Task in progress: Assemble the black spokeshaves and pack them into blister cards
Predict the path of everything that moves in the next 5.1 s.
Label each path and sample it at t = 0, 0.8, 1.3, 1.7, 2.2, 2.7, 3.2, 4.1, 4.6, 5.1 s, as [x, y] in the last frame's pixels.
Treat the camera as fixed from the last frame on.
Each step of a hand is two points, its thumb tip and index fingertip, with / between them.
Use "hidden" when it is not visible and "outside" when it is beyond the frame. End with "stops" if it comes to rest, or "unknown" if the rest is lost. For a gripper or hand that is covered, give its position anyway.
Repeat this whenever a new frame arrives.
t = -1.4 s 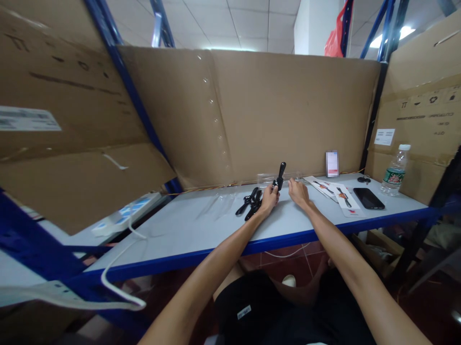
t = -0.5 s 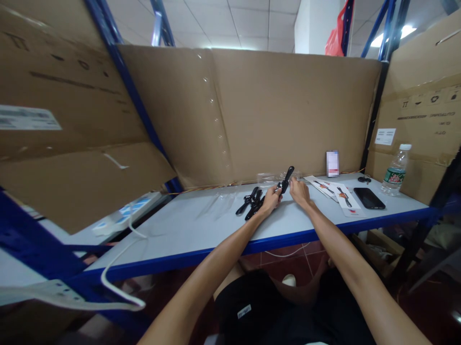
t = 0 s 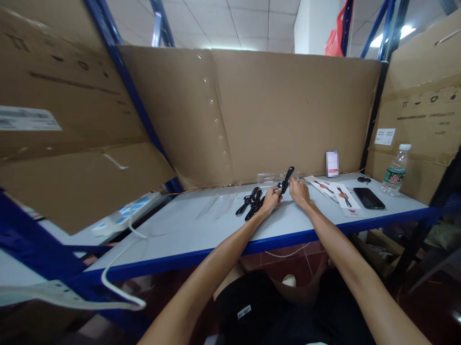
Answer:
black watch-shaped spokeshave: [285, 184] [270, 182] [269, 180] [274, 179] [278, 175] [279, 184] [280, 189] [281, 191] [282, 192] [280, 197]
left hand: [284, 188]/[283, 191] [272, 183]/[272, 187] [274, 182]/[274, 182] [278, 184]/[277, 184] [280, 184]/[281, 183] [290, 198]/[281, 204] [290, 200]/[284, 205] [290, 200]/[286, 206] [289, 201]/[285, 207] [273, 190]/[274, 190]
right hand: [291, 183]/[290, 183] [289, 183]/[289, 185] [272, 194]/[275, 194] [278, 192]/[279, 189] [284, 185]/[286, 183] [288, 191]/[291, 192] [288, 194]/[291, 196] [289, 195]/[292, 192] [290, 197]/[290, 196] [280, 197]/[283, 201]

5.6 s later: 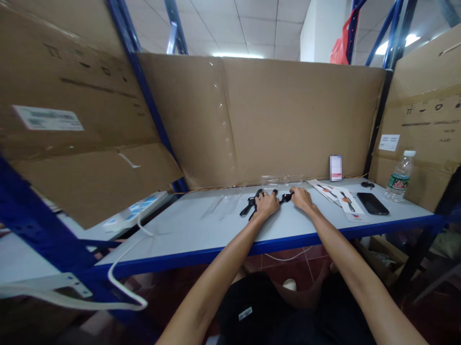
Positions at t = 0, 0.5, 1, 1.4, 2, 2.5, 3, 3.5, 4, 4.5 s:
black watch-shaped spokeshave: [286, 198] [288, 198] [295, 199] [295, 199] [301, 202] stops
left hand: [278, 198]/[275, 195] [284, 200]/[283, 199] [289, 205]/[290, 204] [275, 190]/[273, 183] [272, 188]/[272, 185] [272, 189]/[274, 187] stops
right hand: [296, 196]/[290, 192] [297, 197]/[290, 195] [308, 200]/[301, 196] [319, 199]/[314, 192] [329, 204]/[325, 201] stops

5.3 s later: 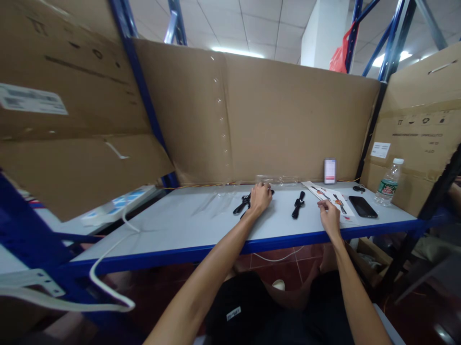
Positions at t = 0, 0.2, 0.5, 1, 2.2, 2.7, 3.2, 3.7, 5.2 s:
left hand: [269, 189]/[270, 189] [269, 190]/[270, 189] [273, 194]/[277, 192] [281, 203]/[287, 192] [283, 205]/[285, 202] [280, 203]/[283, 202] [283, 208]/[287, 202] [283, 202]/[283, 197] [301, 221]/[304, 207]
right hand: [321, 206]/[317, 205] [322, 206]/[317, 205] [317, 209]/[314, 205] [319, 212]/[312, 206] [315, 203]/[310, 201] [313, 204]/[308, 204] [312, 204]/[308, 203] [316, 197]/[316, 198] [316, 197]/[315, 197]

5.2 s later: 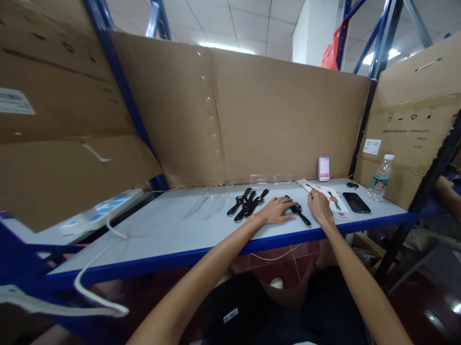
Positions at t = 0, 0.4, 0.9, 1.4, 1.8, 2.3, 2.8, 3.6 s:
black watch-shaped spokeshave: [296, 208] [296, 209] [296, 209] [288, 205] [283, 204] [278, 204] [261, 198] [250, 197]
left hand: [297, 219]/[299, 205] [296, 218]/[298, 204] [294, 214]/[298, 207] [293, 210]/[289, 202] [291, 205]/[284, 202] [279, 203]/[279, 200] [262, 200]/[264, 196] [251, 198]/[255, 195]
right hand: [311, 195]/[310, 195] [311, 196]/[310, 197] [311, 196]/[310, 199] [311, 197]/[309, 198] [311, 197]/[309, 199] [309, 198]/[308, 200] [289, 187]/[287, 183] unknown

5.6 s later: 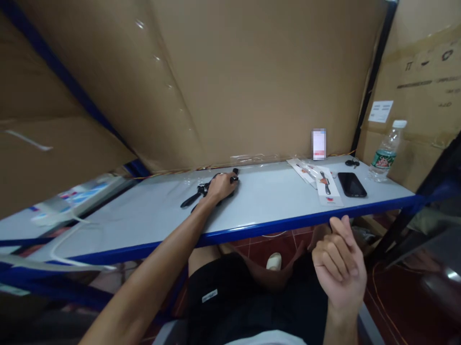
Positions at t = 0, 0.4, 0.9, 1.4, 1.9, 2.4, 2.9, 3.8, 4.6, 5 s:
clear plastic blister shell: [176, 190] [176, 190] [194, 189] [215, 187] [240, 186] [245, 190] [222, 184] [242, 206] [237, 244] [237, 245]
left hand: [235, 181]/[237, 177] [226, 171]/[229, 165] unknown
right hand: [343, 218]/[350, 243] [331, 227]/[332, 251] [316, 242]/[319, 255] [317, 245]/[321, 256] [302, 251]/[309, 259] [295, 253]/[304, 259] [291, 255]/[300, 261] [251, 248]/[257, 267] [259, 266]/[259, 288] [258, 267]/[259, 290]

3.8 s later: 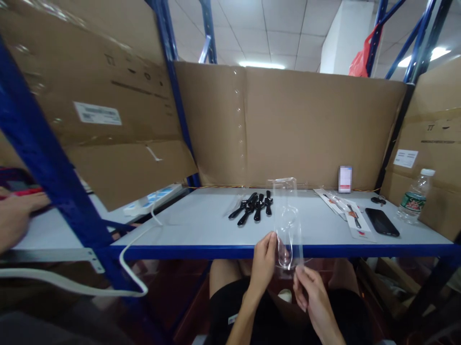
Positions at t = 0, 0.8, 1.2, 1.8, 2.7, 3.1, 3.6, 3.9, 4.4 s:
clear plastic blister shell: [287, 225] [284, 260] [284, 260] [293, 243] [332, 205] stops
left hand: [277, 231]/[279, 250] [273, 262]/[274, 285] [274, 263]/[275, 285] [265, 263]/[271, 283] [266, 263]/[270, 278] [257, 260]/[260, 270] [260, 264]/[261, 268] stops
right hand: [296, 266]/[296, 288] [303, 285]/[299, 311] [302, 286]/[300, 312] [308, 283]/[307, 305] [306, 273]/[306, 299] [334, 238]/[347, 265] [377, 220]/[381, 236] [338, 218]/[340, 229] [366, 220]/[370, 216]

